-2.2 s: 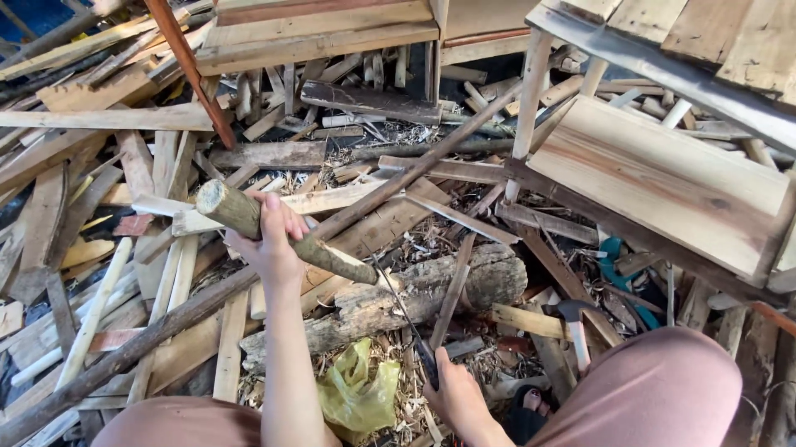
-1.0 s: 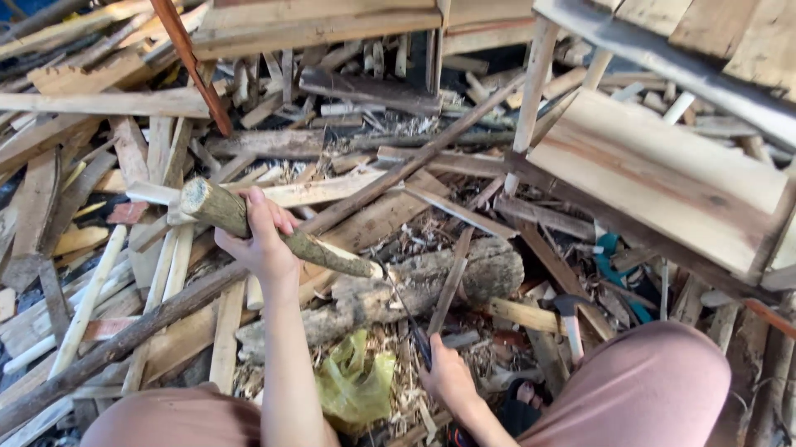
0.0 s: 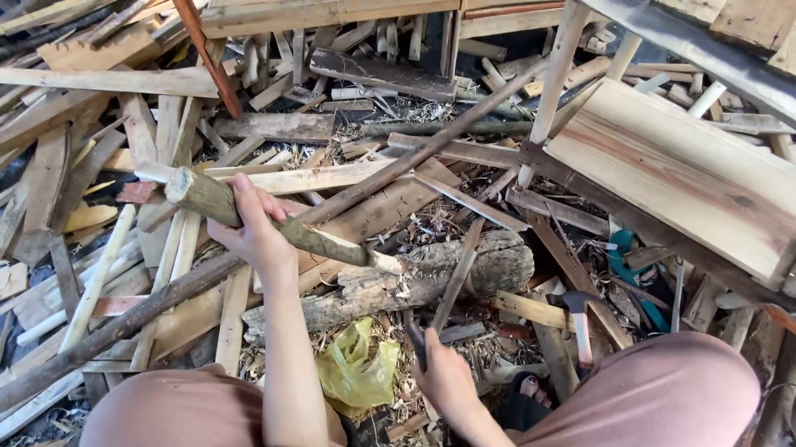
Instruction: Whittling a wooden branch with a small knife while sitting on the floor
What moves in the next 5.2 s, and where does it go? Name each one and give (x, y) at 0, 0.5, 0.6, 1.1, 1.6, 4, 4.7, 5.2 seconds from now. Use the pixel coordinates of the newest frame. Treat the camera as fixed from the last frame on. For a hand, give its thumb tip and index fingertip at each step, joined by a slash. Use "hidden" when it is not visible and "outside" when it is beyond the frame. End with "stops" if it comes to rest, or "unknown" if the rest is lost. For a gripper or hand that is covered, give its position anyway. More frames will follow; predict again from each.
bark-covered branch with a tapered end: (286, 228) (299, 225) (296, 222) (304, 220) (357, 192) (515, 241) (430, 255) (275, 304)
dark hooked knife: (415, 338) (474, 316) (487, 320) (479, 326) (481, 322) (466, 367) (466, 367) (466, 341)
left hand: (240, 181)/(244, 182) (280, 184)/(275, 181) (285, 183)/(284, 181) (311, 185)/(315, 189) (382, 150)/(383, 152) outside (384, 388)/(357, 242) (293, 264)/(297, 268)
right hand: (425, 364)/(428, 348) (472, 353)/(479, 350) (483, 355)/(489, 351) (473, 353)/(484, 352) (476, 352)/(503, 339) (438, 226)/(440, 216) (372, 284)/(390, 272) (435, 319)/(467, 289)

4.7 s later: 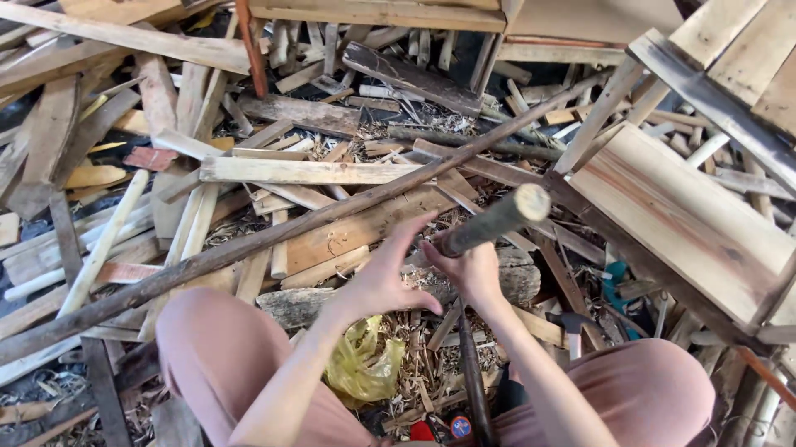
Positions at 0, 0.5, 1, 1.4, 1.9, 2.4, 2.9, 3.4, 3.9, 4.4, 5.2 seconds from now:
bark-covered branch with a tapered end: (473, 233) (362, 249) (348, 261) (331, 261) (339, 266) (343, 257) (349, 266) (337, 277) (331, 275) (343, 277) (337, 268)
dark hooked knife: (468, 348) (476, 324) (466, 311) (410, 328) (407, 336) (400, 333) (397, 335) (399, 338) (402, 327) (387, 331) (385, 327)
left hand: (450, 313)/(433, 208) (382, 219)/(382, 224) (361, 238)/(361, 244) (348, 243)/(347, 244) (363, 254)/(365, 257) (363, 248)/(353, 225) (371, 258)/(360, 232) (351, 265)/(347, 262) (346, 266)/(343, 261) (325, 277)/(307, 256) (314, 253)/(306, 250)
right hand: (424, 252)/(436, 246) (455, 300)/(483, 278) (461, 314)/(462, 314) (409, 341)/(410, 346) (414, 355)/(419, 335) (406, 351)/(411, 318) (403, 342)/(411, 323) (401, 345)/(397, 351) (406, 339)/(407, 341) (391, 343)/(394, 342) (392, 345)/(394, 345)

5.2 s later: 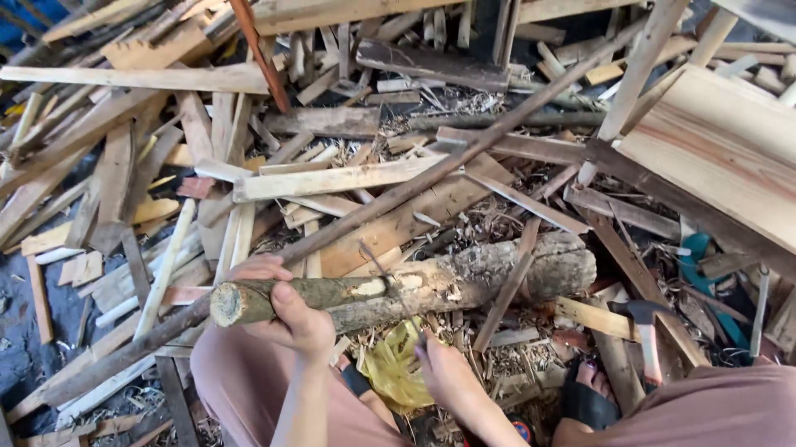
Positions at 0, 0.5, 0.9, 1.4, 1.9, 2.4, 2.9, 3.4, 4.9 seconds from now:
bark-covered branch with a tapered end: (313, 296) (315, 304) (324, 305) (324, 301) (308, 306) (318, 287) (297, 298) (300, 304) (309, 293)
dark hooked knife: (414, 325) (440, 329) (433, 340) (436, 352) (430, 351) (458, 336) (442, 347) stops
left hand: (279, 284)/(276, 278) (278, 303)/(270, 289) (290, 304)/(287, 290) (293, 292)/(300, 280) (326, 294)/(310, 276) (347, 273)/(315, 252) (300, 272)/(299, 265) (289, 283)/(299, 275) (282, 278)/(292, 269)
right hand: (418, 350)/(422, 348) (440, 341)/(443, 349) (429, 359)/(427, 367) (441, 345)/(442, 383) (440, 355)/(434, 392) (485, 356)/(455, 393) (454, 352)/(446, 395) (450, 355)/(455, 393) (457, 353)/(455, 398)

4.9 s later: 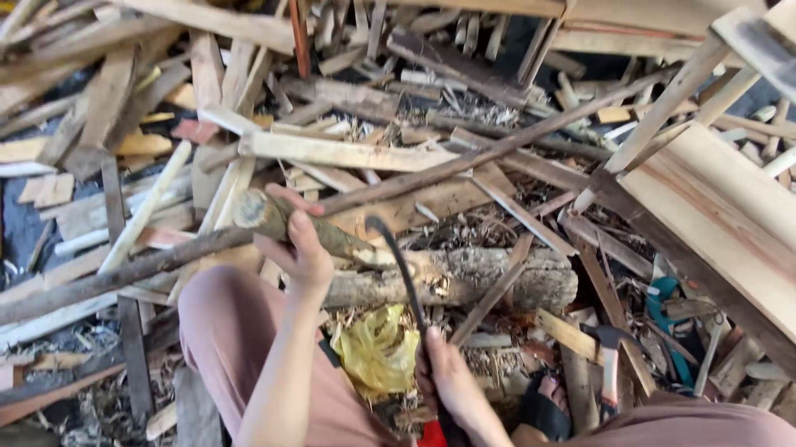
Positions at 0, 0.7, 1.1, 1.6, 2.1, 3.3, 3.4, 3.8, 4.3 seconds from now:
bark-covered branch with a tapered end: (321, 235) (328, 245) (327, 248) (322, 236) (343, 216) (324, 212) (329, 208) (322, 197) (348, 206)
dark hooked knife: (420, 325) (434, 319) (433, 313) (425, 320) (418, 309) (429, 306) (422, 306) (424, 308) (431, 309)
left hand: (300, 213)/(307, 210) (321, 237)/(328, 220) (307, 247)/(326, 232) (299, 228)/(318, 215) (347, 188)/(344, 176) (335, 180)/(289, 167) (345, 181)/(301, 171) (342, 171)/(289, 156) (373, 193)/(340, 158)
right hand: (435, 330)/(425, 372) (447, 321)/(437, 365) (445, 316)/(434, 359) (439, 326)/(427, 377) (426, 315)/(421, 363) (443, 309)/(423, 354) (429, 311)/(418, 353) (436, 313)/(423, 359) (443, 314)/(433, 355)

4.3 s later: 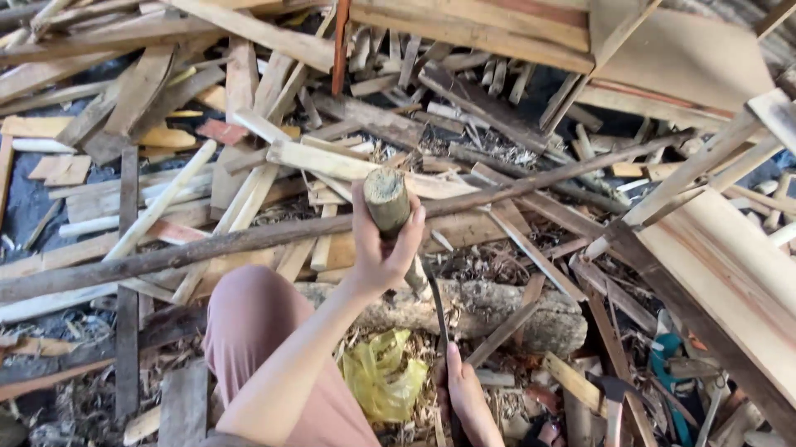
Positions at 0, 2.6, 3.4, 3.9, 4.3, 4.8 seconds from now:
bark-covered branch with a tapered end: (398, 230) (400, 225) (395, 244) (394, 238) (404, 249) (396, 237)
dark hooked knife: (444, 338) hidden (471, 320) (468, 325) (440, 331) (452, 326)
left hand: (421, 220)/(400, 184) (428, 197)/(426, 194) (408, 214)/(400, 208) (398, 204)/(387, 206) (409, 211)/(395, 214) (402, 210)/(386, 208)

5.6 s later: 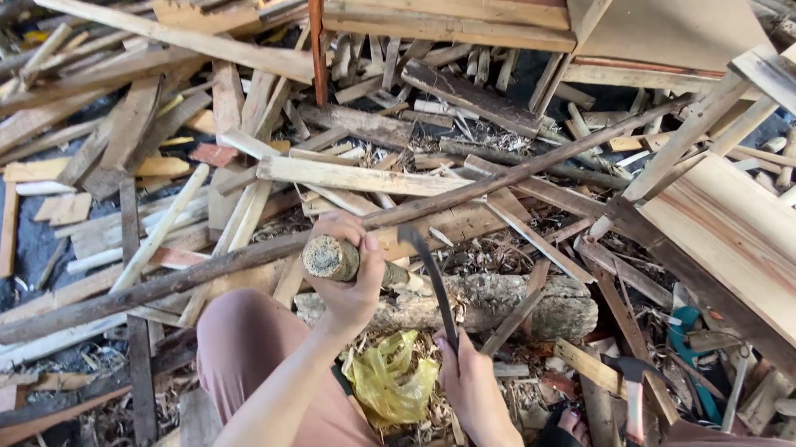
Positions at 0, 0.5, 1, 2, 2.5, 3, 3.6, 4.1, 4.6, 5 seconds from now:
bark-covered branch with a tapered end: (363, 267) (352, 256) (358, 260) (356, 270) (361, 278) (359, 282) (359, 280) (355, 278) (359, 282) (368, 274)
dark hooked knife: (449, 328) (453, 330) (440, 341) (453, 347) (450, 331) (459, 356) (437, 361) (439, 364) (433, 368) (434, 353)
left hand: (375, 242)/(360, 239) (371, 225)/(354, 223) (377, 227)/(358, 225) (370, 243)/(354, 238) (368, 267)/(355, 260) (339, 297)/(349, 278) (328, 286)/(339, 272) (321, 282)/(335, 268) (327, 284)/(340, 270) (339, 286)/(354, 268)
right hand: (444, 350)/(437, 342) (445, 363)/(433, 347) (434, 355)/(430, 345) (446, 359)/(445, 348) (457, 345)/(429, 352) (465, 364)/(466, 396) (444, 345)/(440, 375) (448, 355)/(448, 390) (442, 347)/(439, 375) (440, 341)/(437, 369)

